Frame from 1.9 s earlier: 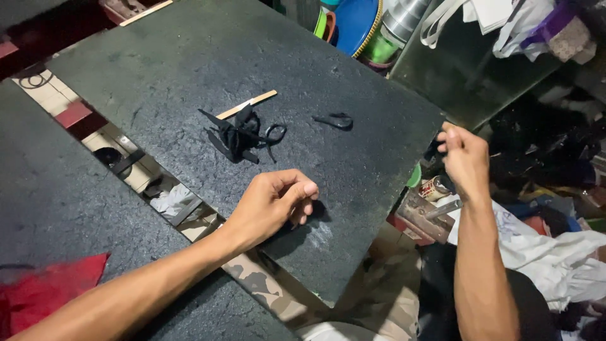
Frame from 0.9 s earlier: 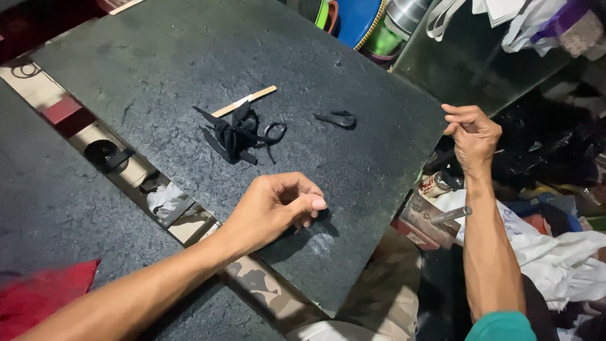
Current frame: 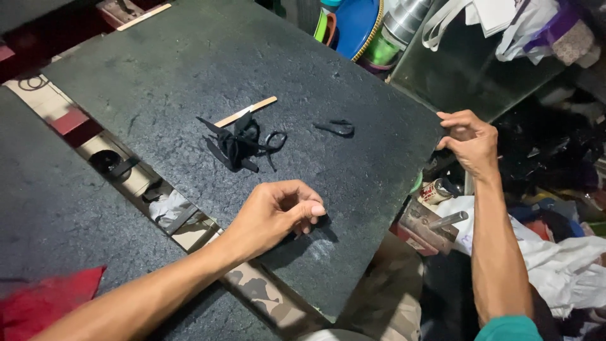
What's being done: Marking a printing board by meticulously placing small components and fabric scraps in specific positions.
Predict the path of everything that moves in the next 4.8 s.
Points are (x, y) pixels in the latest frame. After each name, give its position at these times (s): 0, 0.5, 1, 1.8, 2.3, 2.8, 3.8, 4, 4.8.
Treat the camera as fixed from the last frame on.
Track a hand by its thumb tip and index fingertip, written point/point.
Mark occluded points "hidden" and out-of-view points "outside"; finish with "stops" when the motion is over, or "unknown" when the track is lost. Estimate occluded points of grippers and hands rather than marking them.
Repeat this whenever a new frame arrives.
right hand: (435, 140)/(442, 127) (440, 132)/(444, 128) (439, 128)/(443, 127) (443, 140)/(445, 131) (442, 127)/(443, 139) (447, 127)/(449, 139) (446, 116)/(447, 131) (447, 117)/(447, 128) (451, 139)/(452, 126)

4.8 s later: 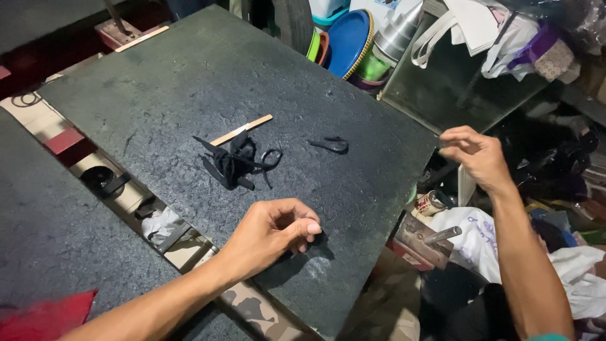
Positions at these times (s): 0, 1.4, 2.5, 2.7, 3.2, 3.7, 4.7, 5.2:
left hand: (320, 224)/(318, 232) (311, 224)/(313, 232) (315, 226)/(316, 230) (315, 226)/(316, 231) (318, 226)/(329, 220) (338, 235)/(347, 212) (410, 187)/(417, 178) (406, 183)/(424, 176)
right hand: (442, 153)/(442, 141) (439, 127)/(434, 139) (441, 132)/(440, 142) (439, 130)/(440, 142) (458, 102)/(459, 111) (449, 179)/(467, 129) (408, 203)/(473, 158) (419, 172)/(436, 118)

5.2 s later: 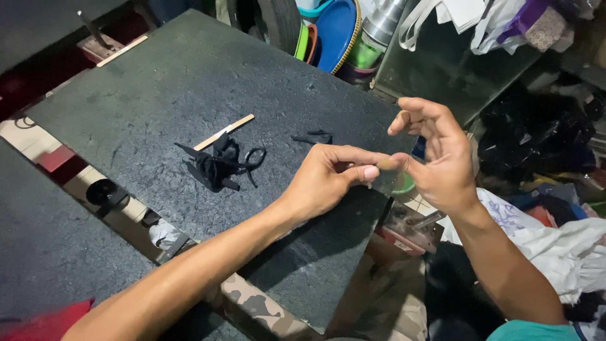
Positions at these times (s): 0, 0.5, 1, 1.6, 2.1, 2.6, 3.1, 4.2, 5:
tiny black wad: hidden (376, 160) hidden hidden hidden hidden hidden (285, 141) (283, 141)
left hand: (378, 170)/(395, 162) (381, 168)/(380, 165) (318, 117)/(329, 133) (305, 134)/(324, 130) (310, 153)/(305, 178) (297, 163)/(312, 159) (297, 161)/(310, 156) (284, 144)/(293, 138) (282, 144)/(291, 139)
right hand: (388, 158)/(402, 102) (375, 147)/(389, 104) (448, 114)/(456, 96) (449, 113)/(455, 103) (360, 105)/(361, 106) (321, 91)/(308, 86) (303, 86)/(311, 86) (308, 84)/(310, 85) (318, 79)/(317, 85)

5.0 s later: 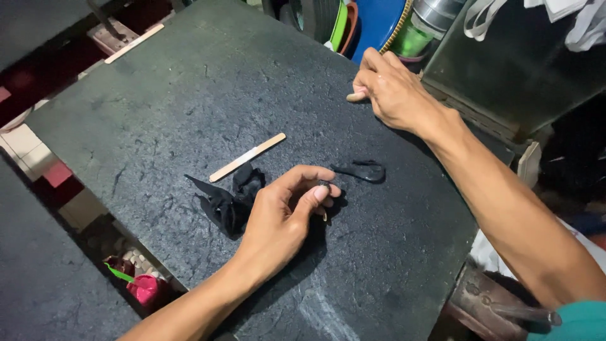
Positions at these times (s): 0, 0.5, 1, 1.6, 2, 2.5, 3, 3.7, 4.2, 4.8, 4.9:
tiny black wad: (323, 184) (325, 185) (325, 183) (324, 183) (324, 184) (326, 184) (336, 197) (353, 217) (404, 291) (387, 261) (388, 262)
left hand: (321, 188)/(334, 180) (325, 189)/(336, 183) (323, 188)/(336, 182) (322, 188)/(336, 182) (322, 189)/(336, 183) (324, 189)/(337, 183) (326, 187)/(331, 187) (345, 219)/(357, 211) (398, 296)/(414, 276) (379, 262)/(389, 253) (381, 262)/(385, 258)
right hand: (369, 86)/(367, 95) (358, 100)/(358, 94) (365, 85)/(365, 99) (368, 89)/(368, 103) (366, 85)/(367, 84) (351, 91)/(368, 100) (354, 88)/(362, 99) (417, 207)/(398, 179) (426, 288)/(410, 286) (406, 273)/(393, 260) (405, 272)/(393, 257)

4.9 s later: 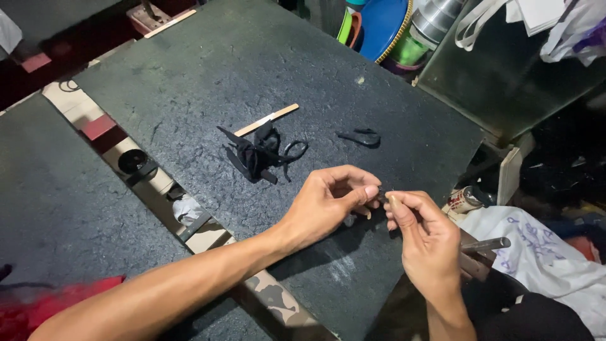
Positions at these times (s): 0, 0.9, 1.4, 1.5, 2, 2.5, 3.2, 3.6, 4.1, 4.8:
narrow black fabric strip: (362, 137) (362, 137) (362, 137) (362, 137) (362, 137) (362, 137) (362, 137) (362, 137) (362, 137) (305, 112)
left hand: (376, 190)/(379, 190) (378, 192)/(385, 184) (375, 183)/(380, 192) (373, 181)/(379, 187) (349, 178)/(368, 177) (353, 163)/(358, 149) (331, 138)/(337, 127) (319, 127)/(334, 130) (370, 166)/(364, 163) (292, 115)/(287, 109)
right hand: (394, 205)/(386, 196) (396, 207)/(386, 193) (427, 223)/(381, 193) (435, 223)/(380, 187) (509, 249)/(497, 195) (516, 143)/(508, 134) (421, 130)/(416, 103) (425, 128)/(419, 113) (424, 132)/(423, 108) (425, 133)/(422, 119)

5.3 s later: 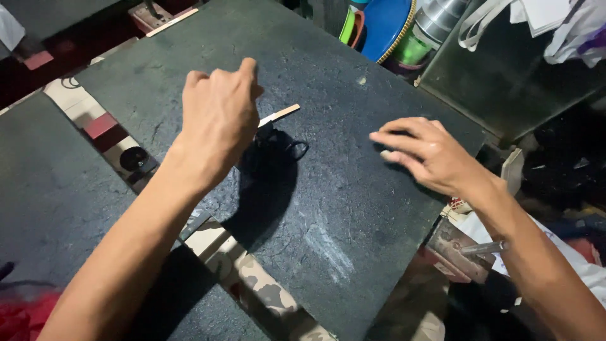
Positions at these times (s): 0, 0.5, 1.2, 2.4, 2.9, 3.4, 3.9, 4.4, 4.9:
narrow black fabric strip: (257, 107) (206, 102) stops
left hand: (255, 86)/(247, 89) (313, 113)/(316, 114) (310, 118)/(312, 119) stops
right hand: (389, 158)/(371, 140) (363, 155)/(357, 154) (352, 148)/(354, 148) (350, 144)/(354, 146) (361, 140)/(364, 149) (353, 146)/(357, 145) (360, 137)/(361, 147) (360, 135)/(359, 142) (349, 143)/(354, 147)

